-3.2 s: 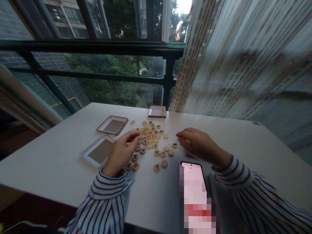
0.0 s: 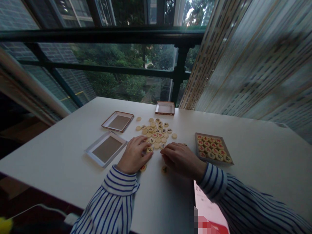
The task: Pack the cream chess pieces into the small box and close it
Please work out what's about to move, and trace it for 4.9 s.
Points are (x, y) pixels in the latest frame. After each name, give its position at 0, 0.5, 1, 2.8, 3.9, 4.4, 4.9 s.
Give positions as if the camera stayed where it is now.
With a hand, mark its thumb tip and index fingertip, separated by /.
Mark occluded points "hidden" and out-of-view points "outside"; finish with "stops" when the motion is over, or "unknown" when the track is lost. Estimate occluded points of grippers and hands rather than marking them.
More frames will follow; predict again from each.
cream chess piece with black character: (150, 150) (150, 145) (151, 143) (182, 136) (192, 149) (196, 150) (197, 151)
left hand: (151, 152)/(150, 146) (152, 148)/(151, 141) (153, 147)/(149, 140) (186, 140)/(179, 133) (198, 153)/(191, 147) (198, 151)/(195, 148) (197, 150)/(193, 145)

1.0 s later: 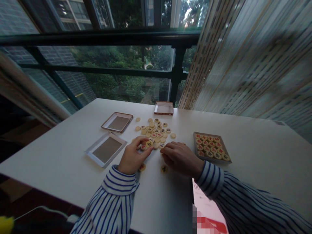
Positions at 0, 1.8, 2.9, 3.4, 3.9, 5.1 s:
cream chess piece with black character: (150, 143) (180, 135) (190, 148) (194, 148) stops
left hand: (151, 147)/(148, 140) (184, 139)/(177, 132) (196, 151)/(189, 146) (196, 150)/(193, 147) (194, 149)/(191, 144) (192, 148)/(191, 145)

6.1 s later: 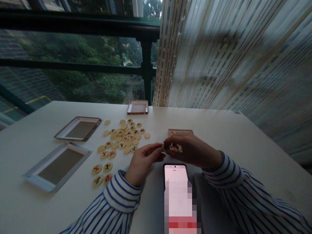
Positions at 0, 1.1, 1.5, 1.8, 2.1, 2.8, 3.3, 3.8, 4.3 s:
cream chess piece with black character: (164, 148) (173, 144) stops
right hand: (168, 152)/(165, 150) (176, 151)/(176, 148) (176, 152)/(176, 149) (177, 151)/(175, 149) (177, 152)/(175, 149) (176, 151)/(176, 150) (176, 151)/(176, 151) (177, 150)/(177, 149) (181, 134)/(180, 135)

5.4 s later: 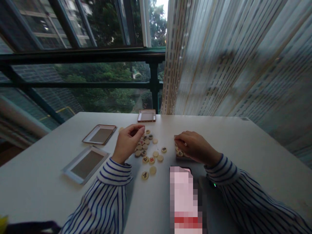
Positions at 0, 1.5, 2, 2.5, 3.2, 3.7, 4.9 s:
cream chess piece with black character: hidden (131, 138) (132, 138) (133, 134) (138, 133) (146, 133) (172, 128)
left hand: (145, 128)/(145, 127) (133, 140)/(132, 135) (134, 139)/(133, 136) (134, 138)/(134, 132) (140, 138)/(138, 131) (148, 141)/(146, 133) (171, 132)/(170, 121)
right hand: (178, 142)/(176, 143) (143, 131)/(142, 133) (142, 132)/(142, 134) (143, 131)/(142, 133) (153, 128)/(151, 129) (166, 133)/(164, 133) (184, 132)/(180, 133)

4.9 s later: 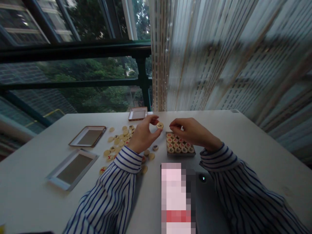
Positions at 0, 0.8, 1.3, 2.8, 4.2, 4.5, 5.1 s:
cream chess piece with black character: (160, 125) (167, 129) (167, 126) (166, 126) (166, 129) (165, 127) (166, 131)
left hand: (160, 129)/(158, 118) (168, 133)/(168, 124) (168, 131)/(165, 124) (165, 127)/(162, 123) (167, 127)/(168, 124) (165, 125)/(166, 124) (166, 129)/(167, 129)
right hand: (172, 128)/(169, 130) (170, 128)/(168, 128) (170, 125)/(169, 125) (168, 128)/(166, 124) (167, 125)/(167, 127) (167, 130)/(164, 125) (168, 133)/(165, 130)

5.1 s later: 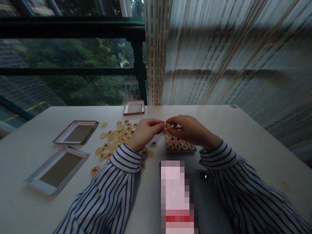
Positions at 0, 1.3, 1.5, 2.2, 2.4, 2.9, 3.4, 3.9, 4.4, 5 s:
cream chess piece with black character: (167, 126) (172, 135) (172, 136) (172, 137) stops
left hand: (167, 124)/(167, 124) (163, 129)/(163, 128) stops
right hand: (168, 129)/(165, 125) (173, 139)/(174, 137) (173, 139)/(175, 138) (172, 140)/(174, 139) stops

